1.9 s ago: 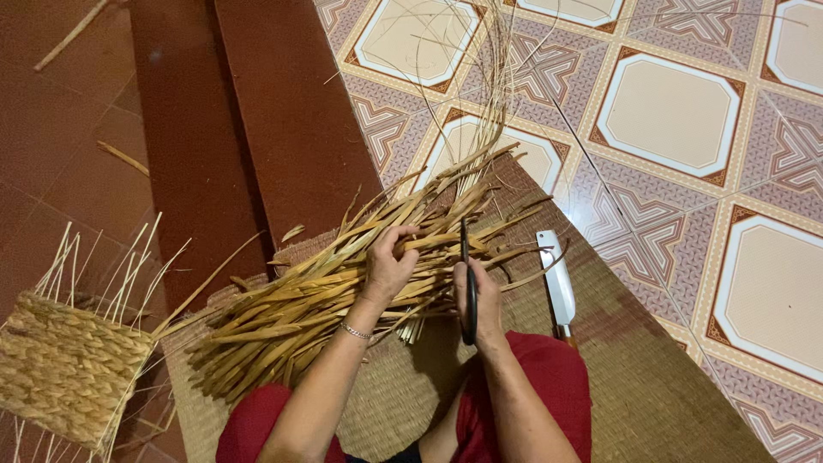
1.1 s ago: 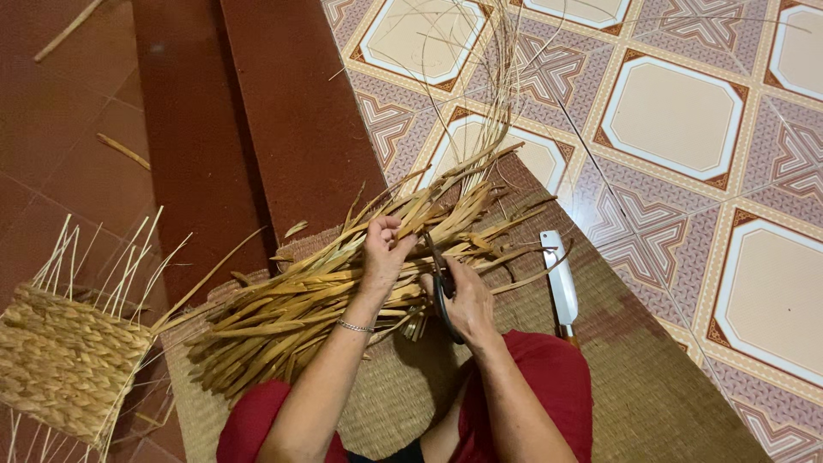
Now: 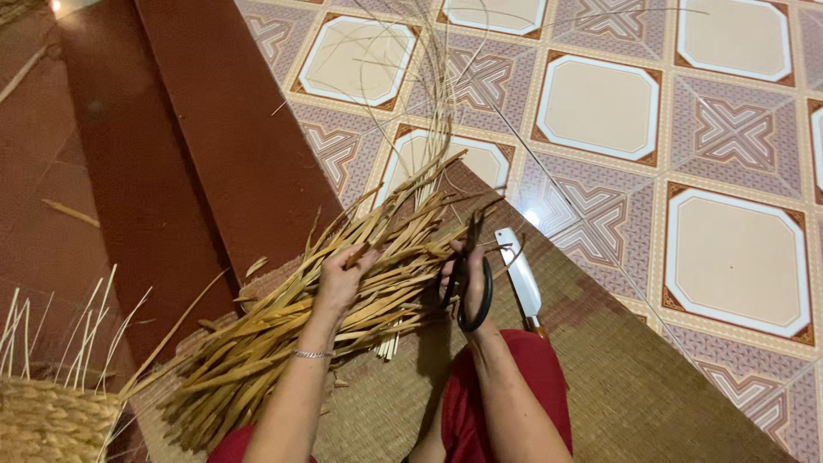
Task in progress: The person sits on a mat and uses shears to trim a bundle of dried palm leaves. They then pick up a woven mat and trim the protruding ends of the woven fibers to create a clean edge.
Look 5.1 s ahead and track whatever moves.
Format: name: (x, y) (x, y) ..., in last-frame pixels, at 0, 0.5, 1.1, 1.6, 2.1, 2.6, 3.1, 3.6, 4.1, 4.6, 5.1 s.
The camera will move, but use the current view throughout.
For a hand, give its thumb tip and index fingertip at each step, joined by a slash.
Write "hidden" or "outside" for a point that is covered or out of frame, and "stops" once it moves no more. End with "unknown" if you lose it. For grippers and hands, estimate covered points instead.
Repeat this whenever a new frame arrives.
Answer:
black shears: (468, 270) (461, 275) (472, 272) (443, 280) (443, 283) (430, 285) (429, 286) (429, 286) (429, 287) (426, 289) (429, 282)
left hand: (376, 255)/(376, 248) (369, 259)/(371, 253) (364, 251)/(365, 251) (352, 227)/(332, 210) (356, 239)/(357, 248) (370, 265)/(369, 259) (371, 266)/(368, 269) (371, 263)/(368, 261) (371, 261)/(368, 259) (369, 261)/(365, 256) (371, 266)/(369, 253)
right hand: (483, 248)/(453, 243) (458, 258)/(448, 243) (480, 250)/(451, 255) (436, 257)/(421, 271) (435, 262)/(421, 273) (413, 268)/(422, 248) (416, 270)/(415, 277) (415, 272)/(413, 278) (413, 274)/(410, 265) (410, 275)/(412, 276) (413, 269)/(418, 251)

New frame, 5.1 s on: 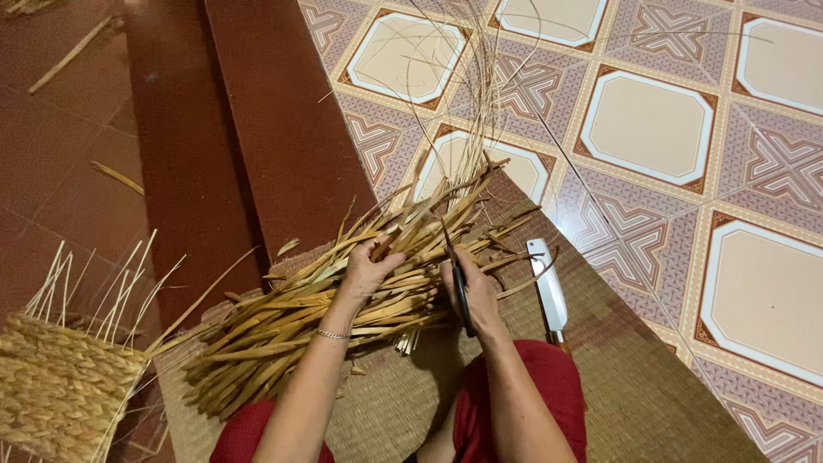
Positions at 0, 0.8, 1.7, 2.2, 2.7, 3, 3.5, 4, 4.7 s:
black shears: (458, 279) (459, 273) (452, 299) (433, 279) (407, 291) (414, 286) (414, 288) (412, 290) (406, 292)
left hand: (402, 256)/(401, 244) (407, 270)/(407, 263) (356, 240)/(356, 245) (354, 244)/(358, 245) (352, 248)/(351, 247) (350, 248)/(352, 247) (346, 248)/(343, 247) (350, 247)/(345, 244) (343, 247)/(337, 242)
right hand: (445, 265)/(449, 247) (454, 254)/(438, 263) (430, 279)/(447, 296) (419, 264)/(413, 260) (384, 279)/(394, 270) (396, 272)/(399, 273) (397, 270)/(398, 277) (404, 269)/(396, 288) (390, 273)/(390, 287)

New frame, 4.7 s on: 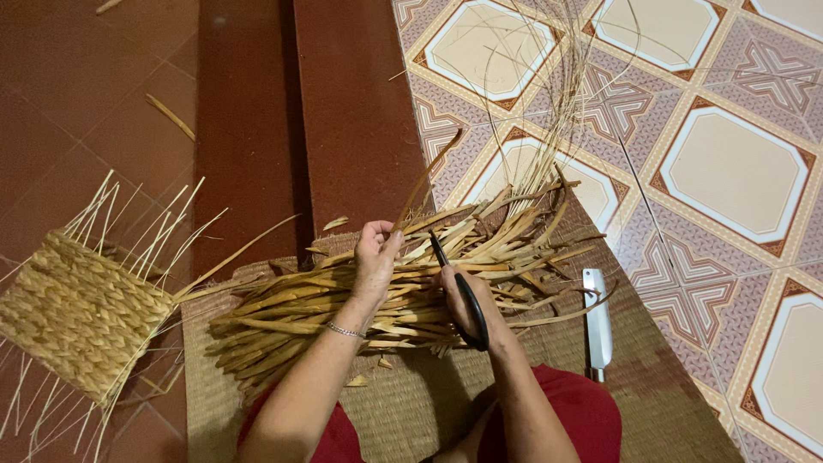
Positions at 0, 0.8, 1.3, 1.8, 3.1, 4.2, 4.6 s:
black shears: (459, 292) (460, 289) (497, 276) (501, 275) (494, 281) (561, 274) (558, 269)
left hand: (399, 234)/(393, 228) (411, 243)/(408, 237) (416, 248)/(415, 244) (417, 253)/(417, 250) (412, 251)/(412, 249) (436, 248)/(423, 209) (431, 242)/(427, 235)
right hand: (447, 270)/(441, 284) (446, 271)/(444, 279) (492, 254)/(483, 275) (498, 251)/(478, 261) (486, 258)/(480, 278) (603, 254)/(545, 242) (594, 249)/(544, 242)

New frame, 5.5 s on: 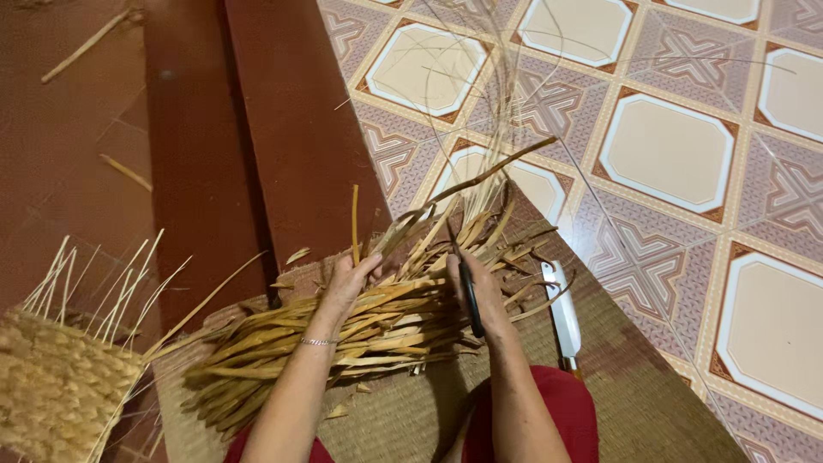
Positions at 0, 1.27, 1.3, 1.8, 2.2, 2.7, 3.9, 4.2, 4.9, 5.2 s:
black shears: (465, 280) (504, 273) (511, 271) (530, 272) (558, 272) (502, 276) (497, 276) (481, 280) (509, 273) (497, 282)
left hand: (379, 256)/(377, 267) (372, 262)/(371, 270) (370, 259)/(370, 266) (425, 270)/(412, 242) (434, 276)/(431, 271) (413, 262)/(414, 253) (415, 275)/(416, 265) (402, 265)/(403, 250) (418, 291)/(416, 252) (475, 236)/(465, 201)
right hand: (450, 260)/(451, 263) (513, 248)/(488, 254) (522, 246)/(495, 251) (548, 244)/(513, 247) (601, 254)/(552, 242) (505, 251)/(477, 248) (500, 252)/(477, 260) (488, 256)/(452, 267) (512, 252)/(495, 238) (488, 265)/(485, 242)

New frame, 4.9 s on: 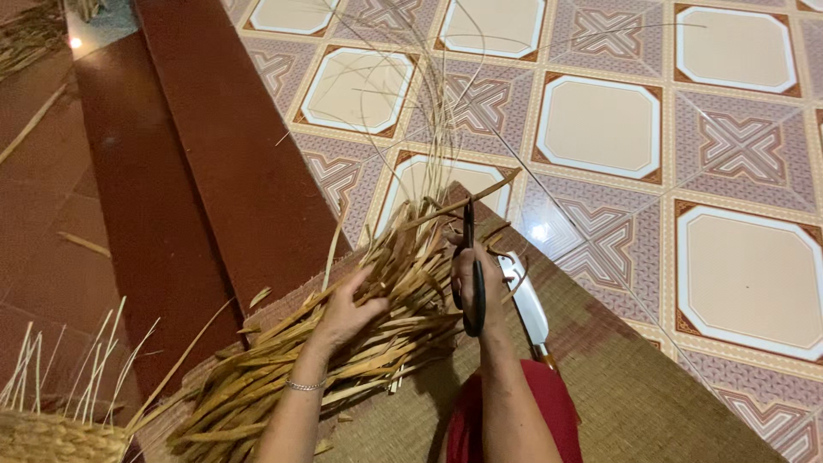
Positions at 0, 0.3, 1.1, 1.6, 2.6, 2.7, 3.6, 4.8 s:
black shears: (469, 271) (457, 282) (473, 279) (539, 260) (448, 274) (444, 275) (443, 271) (450, 273)
left hand: (386, 304)/(379, 264) (427, 241)/(412, 208) (397, 219)/(397, 215) (394, 324)/(387, 253) (335, 287)/(333, 280) (336, 288)/(335, 277) (342, 296)/(342, 285) (350, 295)/(343, 287)
right hand: (466, 251)/(452, 239) (443, 268)/(441, 245) (483, 257)/(452, 263) (579, 236)/(526, 229) (440, 246)/(426, 258) (436, 248)/(419, 260) (432, 247)/(420, 255) (446, 247)/(429, 264)

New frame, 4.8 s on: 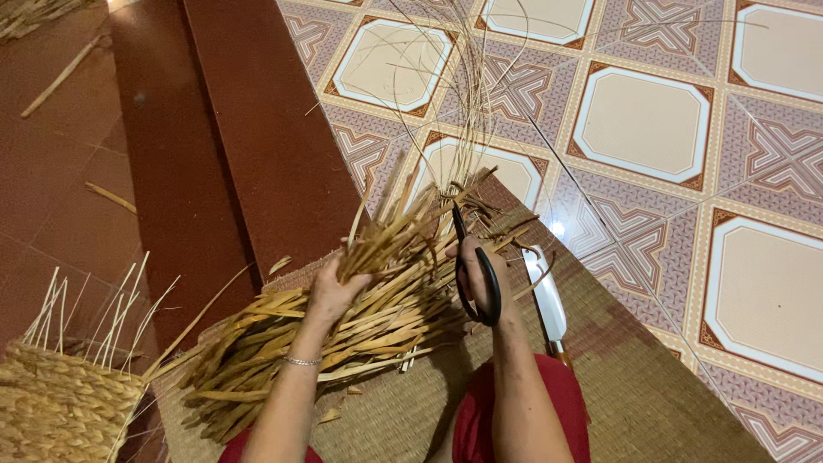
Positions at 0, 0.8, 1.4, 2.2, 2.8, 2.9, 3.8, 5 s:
black shears: (472, 266) (467, 279) (462, 278) (512, 263) (465, 267) (469, 266) (470, 267) (532, 254)
left hand: (367, 279)/(360, 271) (427, 222)/(428, 229) (427, 224)/(426, 233) (427, 237)/(423, 228) (410, 235)/(409, 231) (410, 238)/(410, 236) (429, 239)/(430, 218) (405, 227)/(410, 222)
right hand: (471, 240)/(451, 256) (452, 256)/(445, 256) (450, 257)/(443, 273) (543, 230)/(489, 234) (451, 249)/(452, 245) (453, 244)/(449, 245) (460, 244)/(449, 243) (574, 230)/(525, 222)

